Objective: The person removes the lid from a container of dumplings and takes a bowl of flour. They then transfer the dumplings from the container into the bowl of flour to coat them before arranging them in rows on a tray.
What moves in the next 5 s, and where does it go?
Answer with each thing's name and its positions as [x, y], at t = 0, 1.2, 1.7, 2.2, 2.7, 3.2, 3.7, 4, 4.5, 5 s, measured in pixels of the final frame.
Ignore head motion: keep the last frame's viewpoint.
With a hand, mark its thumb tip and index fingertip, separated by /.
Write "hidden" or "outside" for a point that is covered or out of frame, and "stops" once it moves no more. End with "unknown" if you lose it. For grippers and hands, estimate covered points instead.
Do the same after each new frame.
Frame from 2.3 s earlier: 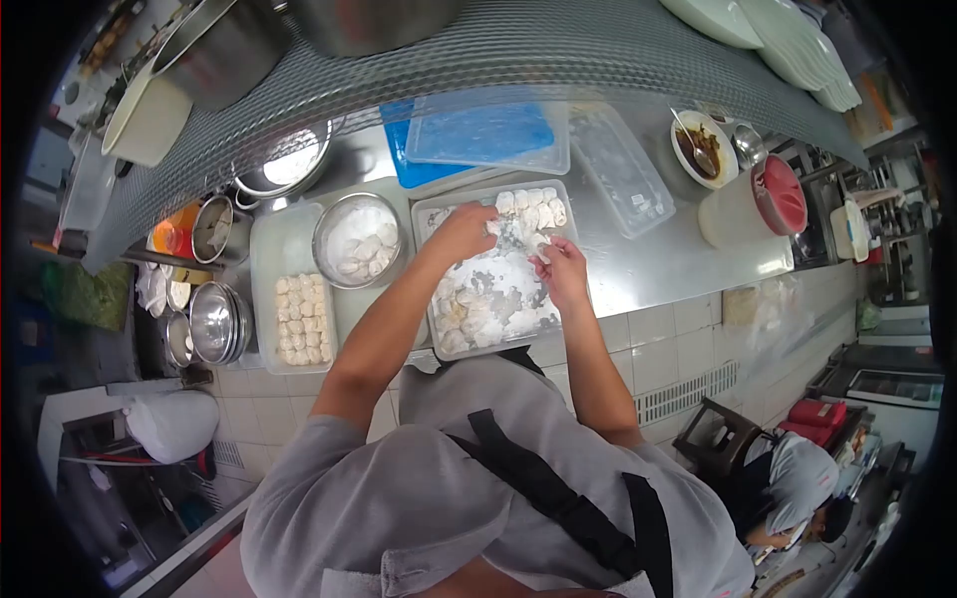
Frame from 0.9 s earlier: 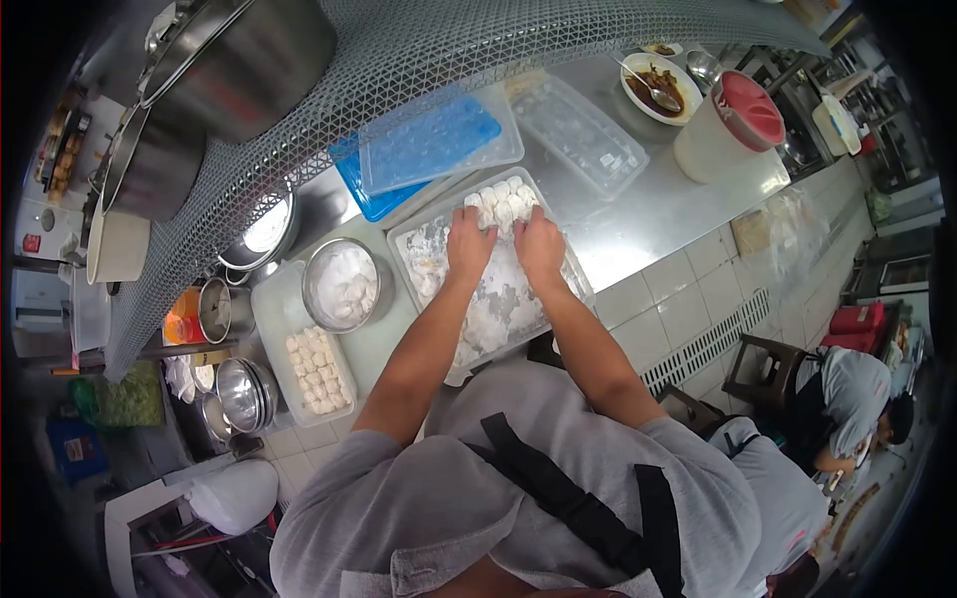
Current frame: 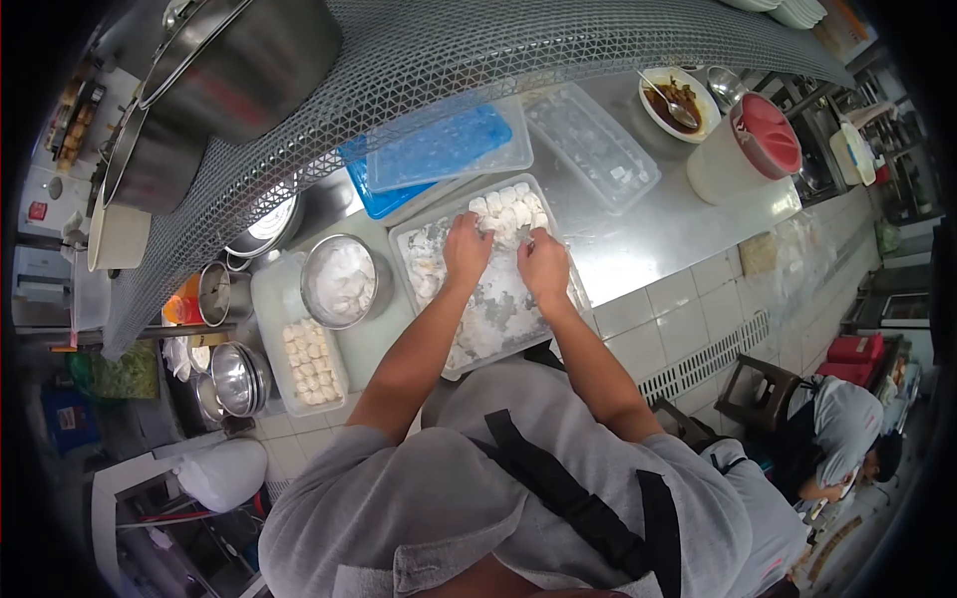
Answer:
floured dumpling: hidden hidden hidden hidden [326, 277] [507, 244] [513, 240] [512, 238] [511, 226] hidden
left hand: [487, 232]/[476, 217] [270, 308]/[265, 293] [329, 292]/[339, 279] [340, 299]/[339, 278] [329, 289]/[323, 266] [496, 252]/[505, 235] [516, 253]/[507, 231] [510, 250]/[508, 228] [509, 236]/[507, 216] [350, 269]/[344, 253]
right hand: [527, 245]/[535, 239] [339, 305]/[325, 298] [482, 239]/[487, 223] [514, 241]/[522, 232] [519, 242]/[527, 231] [546, 259]/[554, 245] [536, 256]/[541, 244] [533, 253]/[538, 242] [529, 239]/[537, 232] [419, 243]/[419, 230]

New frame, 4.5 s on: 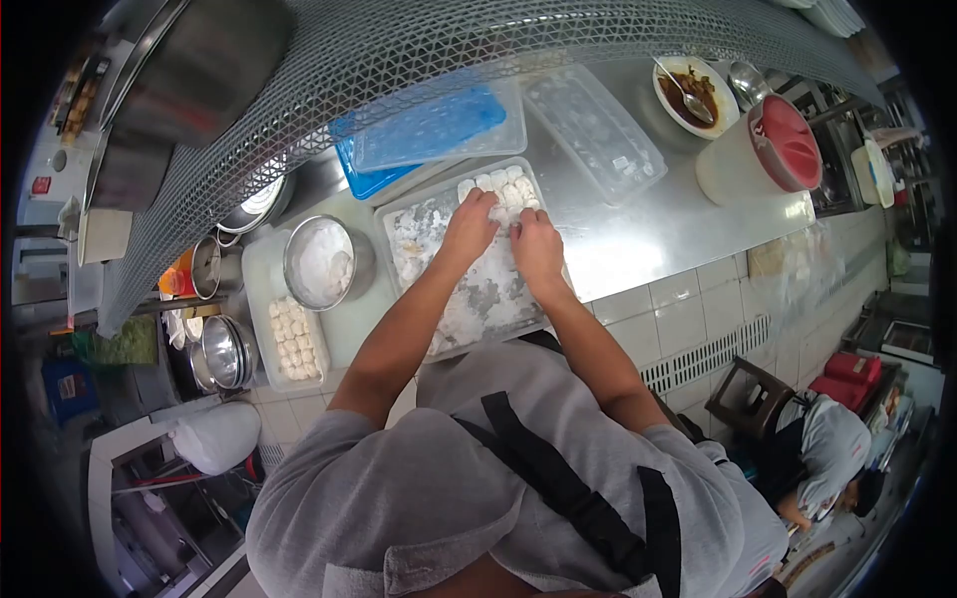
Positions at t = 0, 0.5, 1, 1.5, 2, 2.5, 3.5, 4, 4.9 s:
left hand: [496, 224]/[495, 202] [330, 251]/[325, 235] [327, 278]/[324, 262] [288, 285]/[277, 264] [338, 251]/[327, 229] [469, 234]/[473, 215] [474, 223]/[467, 206] [317, 233]/[302, 222] [327, 271]/[320, 256]
right hand: [516, 229]/[525, 222] [396, 230]/[396, 217] [338, 249]/[339, 251] [341, 257]/[344, 257] [393, 232]/[388, 208] [520, 260]/[527, 243] [523, 234]/[532, 222] [397, 236]/[392, 225] [338, 249]/[333, 228]

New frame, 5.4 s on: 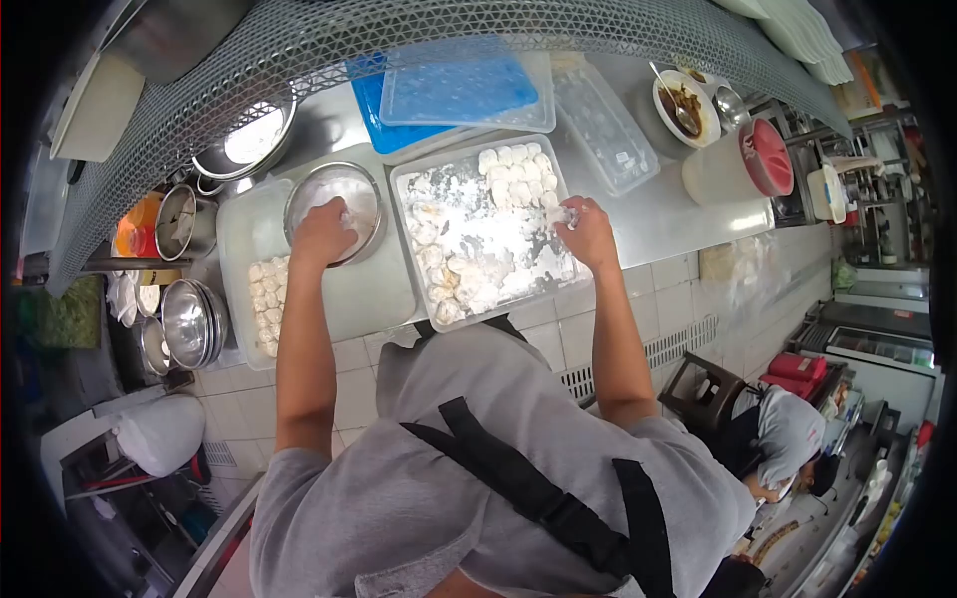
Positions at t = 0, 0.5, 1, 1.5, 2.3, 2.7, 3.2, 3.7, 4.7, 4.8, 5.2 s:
floured dumpling: [562, 217] [543, 205] [574, 235] [551, 204] hidden hidden hidden hidden hidden hidden hidden
left hand: [349, 232]/[339, 212] [465, 201]/[459, 185] [518, 215]/[535, 200] [526, 215]/[526, 199] [356, 241]/[360, 217] [373, 202]/[368, 180] [500, 215]/[509, 198] [502, 221]/[495, 200] [236, 326]/[228, 315] [232, 315]/[225, 302] [254, 283]/[263, 260]
right hand: [555, 224]/[561, 206] [544, 216]/[548, 198] [569, 239]/[574, 227] [552, 218]/[550, 206] [546, 213]/[547, 198] [564, 216]/[568, 202] [579, 234]/[582, 220] [567, 216]/[569, 203] [306, 217]/[296, 208] [266, 242]/[257, 235] [282, 268]/[283, 260]

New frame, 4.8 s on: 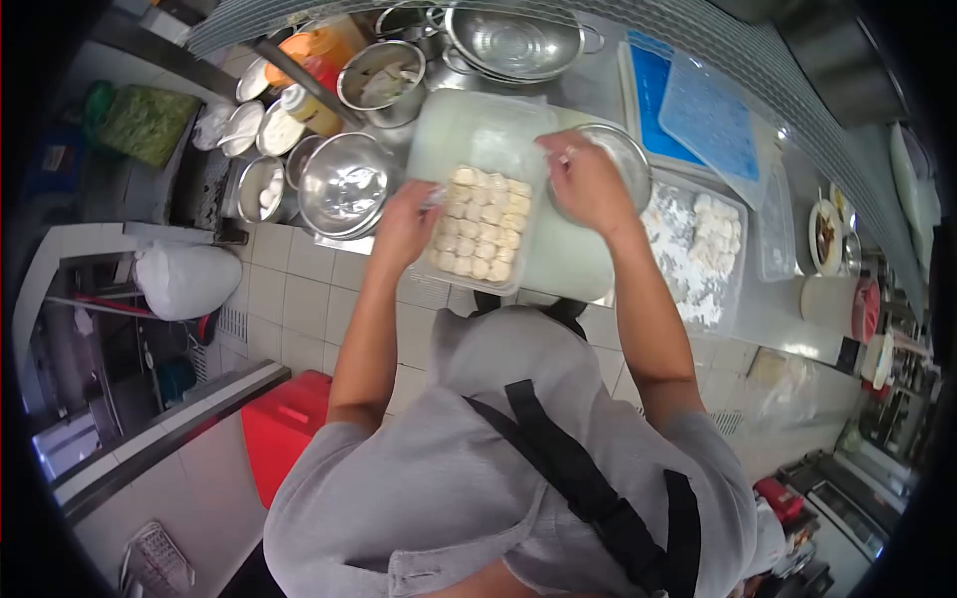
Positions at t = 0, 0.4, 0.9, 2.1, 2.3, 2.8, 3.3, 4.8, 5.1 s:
large clump of dumplings: [487, 184] [487, 184] [483, 196] [457, 181] [476, 146] [612, 154] [646, 134] [622, 132] [627, 133]
left hand: [437, 205]/[437, 186] [463, 185]/[483, 169] [467, 201]/[479, 179] [447, 199]/[464, 178] [475, 165]/[493, 144] [587, 156]/[603, 146] [616, 104]/[625, 114] [620, 137]/[601, 115] [610, 153]/[596, 119]
right hand: [556, 162]/[539, 148] [507, 188]/[503, 181] [507, 193]/[505, 186] [494, 203]/[487, 184] [507, 150]/[498, 143] [631, 146]/[618, 134] [629, 119]/[616, 122] [642, 148]/[640, 127] [634, 151]/[637, 124]

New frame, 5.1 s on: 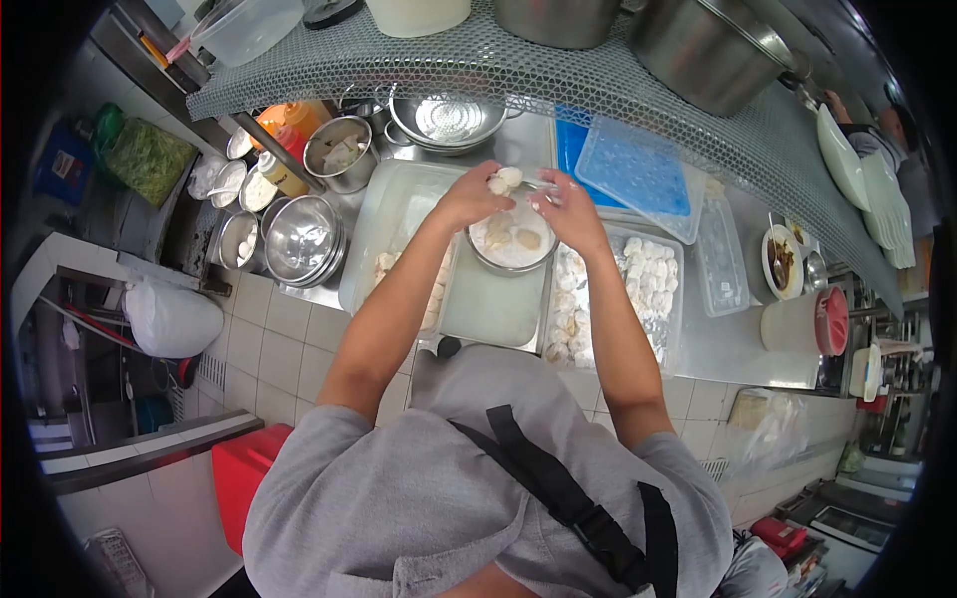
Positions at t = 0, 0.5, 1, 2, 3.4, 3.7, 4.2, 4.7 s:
handful of dumplings: hidden hidden hidden [414, 254] [515, 210] [509, 206] hidden hidden
left hand: [513, 204]/[503, 175] [515, 212]/[513, 186] [516, 204]/[521, 176] [400, 271]/[405, 250] [501, 203]/[509, 190] [496, 204]/[506, 190] [441, 275]/[448, 239] [432, 278]/[446, 247]
right hand: [532, 199]/[536, 174] [553, 187]/[549, 178] [527, 191]/[526, 182] [428, 257]/[420, 243] [518, 226]/[519, 206] [545, 236]/[538, 212] [464, 218]/[455, 210] [422, 206]/[412, 203]

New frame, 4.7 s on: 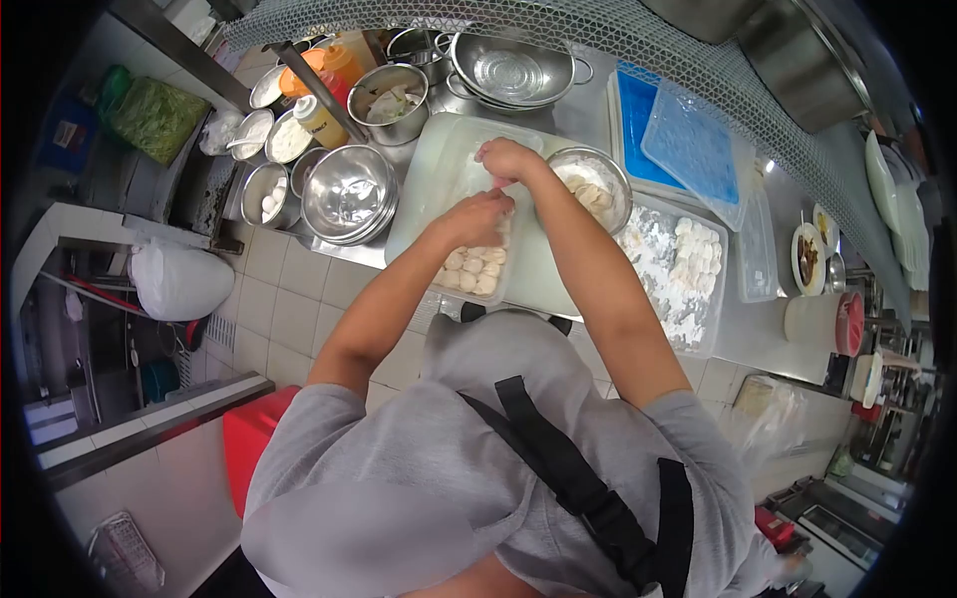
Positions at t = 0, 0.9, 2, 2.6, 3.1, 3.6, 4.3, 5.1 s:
handful of dumplings: hidden [491, 236] [494, 245] [466, 223] [573, 156] hidden hidden hidden
small clump of dumplings: hidden hidden hidden hidden hidden [459, 242] [534, 175] hidden
left hand: [494, 241]/[510, 209] [496, 250]/[498, 213] [493, 264]/[508, 234] [475, 243]/[479, 220] [575, 169]/[581, 147] [441, 263]/[452, 238] [522, 184]/[522, 166] [452, 241]/[460, 229]
right hand: [488, 164]/[474, 160] [499, 170]/[486, 165] [491, 163]/[489, 161] [502, 191]/[486, 177] [594, 201]/[601, 185] [481, 250]/[477, 232] [539, 237]/[538, 226] [533, 202]/[527, 190]

